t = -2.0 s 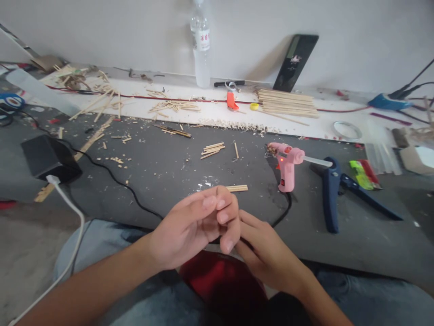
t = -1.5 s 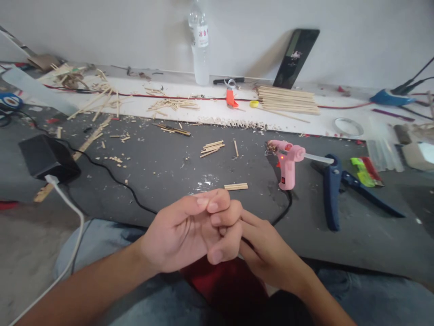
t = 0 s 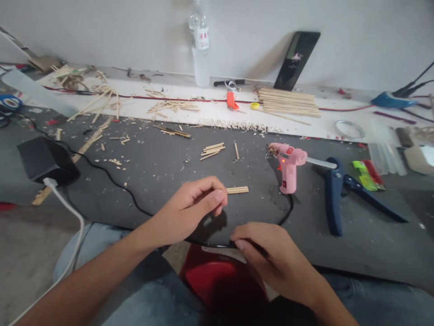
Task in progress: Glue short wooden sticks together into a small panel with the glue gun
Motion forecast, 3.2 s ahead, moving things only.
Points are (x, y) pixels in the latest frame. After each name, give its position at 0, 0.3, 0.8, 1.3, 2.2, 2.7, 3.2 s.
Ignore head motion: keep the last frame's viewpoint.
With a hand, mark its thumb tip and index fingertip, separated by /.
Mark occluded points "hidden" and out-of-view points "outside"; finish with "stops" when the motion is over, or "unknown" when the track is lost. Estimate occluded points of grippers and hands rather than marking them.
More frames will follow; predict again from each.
short wooden stick: (237, 187) (237, 187) (241, 185) (243, 194) (238, 196) (234, 194) (231, 195)
left hand: (224, 189)/(218, 210) (228, 184)/(210, 200) (236, 196)/(238, 196) (240, 197)/(244, 194) (242, 190)/(240, 198) (237, 193)/(237, 195) (234, 190)/(233, 192)
right hand: (240, 239)/(233, 247) (273, 206)/(271, 209) (260, 199)/(255, 188) (251, 200)/(248, 199) (270, 199)/(252, 215) (254, 198)/(241, 207) (260, 195)/(254, 207)

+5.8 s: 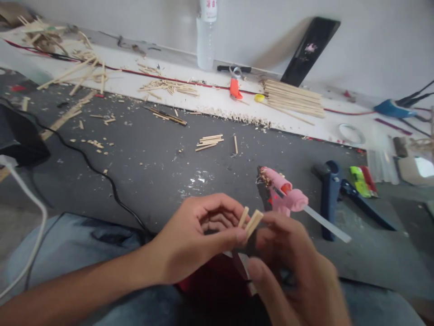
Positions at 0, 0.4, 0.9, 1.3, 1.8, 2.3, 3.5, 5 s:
small panel of short wooden sticks: (252, 225) (225, 214) (219, 215) stops
short wooden stick: (243, 219) (211, 185) (237, 238) (234, 242) (236, 257) (223, 221) (236, 253) (233, 247)
left hand: (254, 243)/(247, 226) (221, 191)/(219, 183) (238, 262)/(227, 246) (234, 275)/(224, 255) (244, 281)/(221, 266) (230, 234)/(228, 204) (241, 271)/(254, 238) (240, 259)/(245, 216)
right hand: (247, 256)/(247, 250) (229, 223)/(235, 239) (241, 238)/(229, 248) (238, 238)/(233, 256) (233, 243)/(239, 269) (238, 276)/(256, 304) (240, 242)/(239, 268) (243, 233)/(237, 244)

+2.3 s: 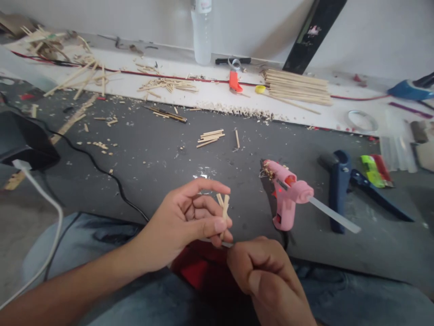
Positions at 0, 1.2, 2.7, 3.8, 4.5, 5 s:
short wooden stick: (224, 214) (238, 245) (235, 239) (187, 250) (234, 239) (236, 249)
left hand: (232, 227)/(229, 197) (244, 263)/(255, 230) (242, 250)/(247, 208) (194, 263)/(221, 249) (245, 221)/(250, 216) (254, 239)/(246, 232)
right hand: (241, 267)/(261, 294) (242, 234)/(241, 259) (245, 225)/(239, 236) unknown

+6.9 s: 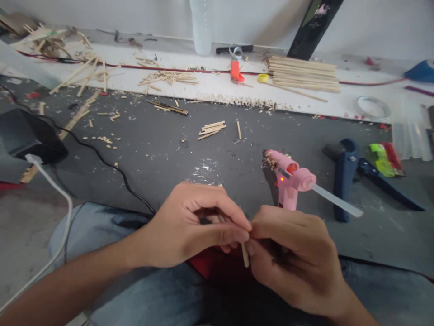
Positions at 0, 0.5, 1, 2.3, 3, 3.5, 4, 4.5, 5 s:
short wooden stick: (245, 253) (219, 213) hidden (238, 224) hidden hidden hidden hidden (221, 208)
left hand: (251, 240)/(254, 240) (215, 193)/(218, 189) (237, 213)/(245, 219) (236, 207)/(240, 216) (227, 224)/(242, 237) (225, 224)/(242, 236) (219, 218)/(238, 230) (224, 218)/(239, 227) (204, 187)/(209, 191)
right hand: (249, 237)/(251, 258) (235, 244)/(247, 266) (239, 217)/(244, 254) (249, 215)/(223, 238) (237, 226)/(236, 259) (232, 237)/(239, 267) (227, 235)/(222, 264) (231, 223)/(237, 253) (219, 238)/(211, 251)

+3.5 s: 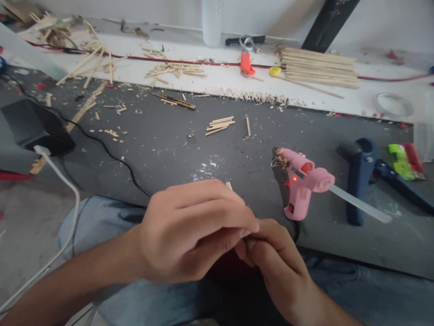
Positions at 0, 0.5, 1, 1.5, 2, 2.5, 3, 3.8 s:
short wooden stick: hidden hidden hidden (233, 207) (256, 238) (252, 237) (249, 236) (247, 226)
left hand: (238, 224)/(258, 238) (232, 217)/(255, 232) (237, 217)/(254, 228) (217, 184)/(225, 189) (251, 215)/(271, 236) (256, 228)/(272, 245) (254, 212)/(260, 226) (244, 194)/(253, 202)
right hand: (242, 236)/(250, 267) (239, 235)/(232, 264) (242, 222)/(247, 253) (229, 237)/(220, 249) (258, 243)/(265, 279) (245, 233)/(261, 265) (245, 240)/(268, 270) (256, 229)/(248, 271)

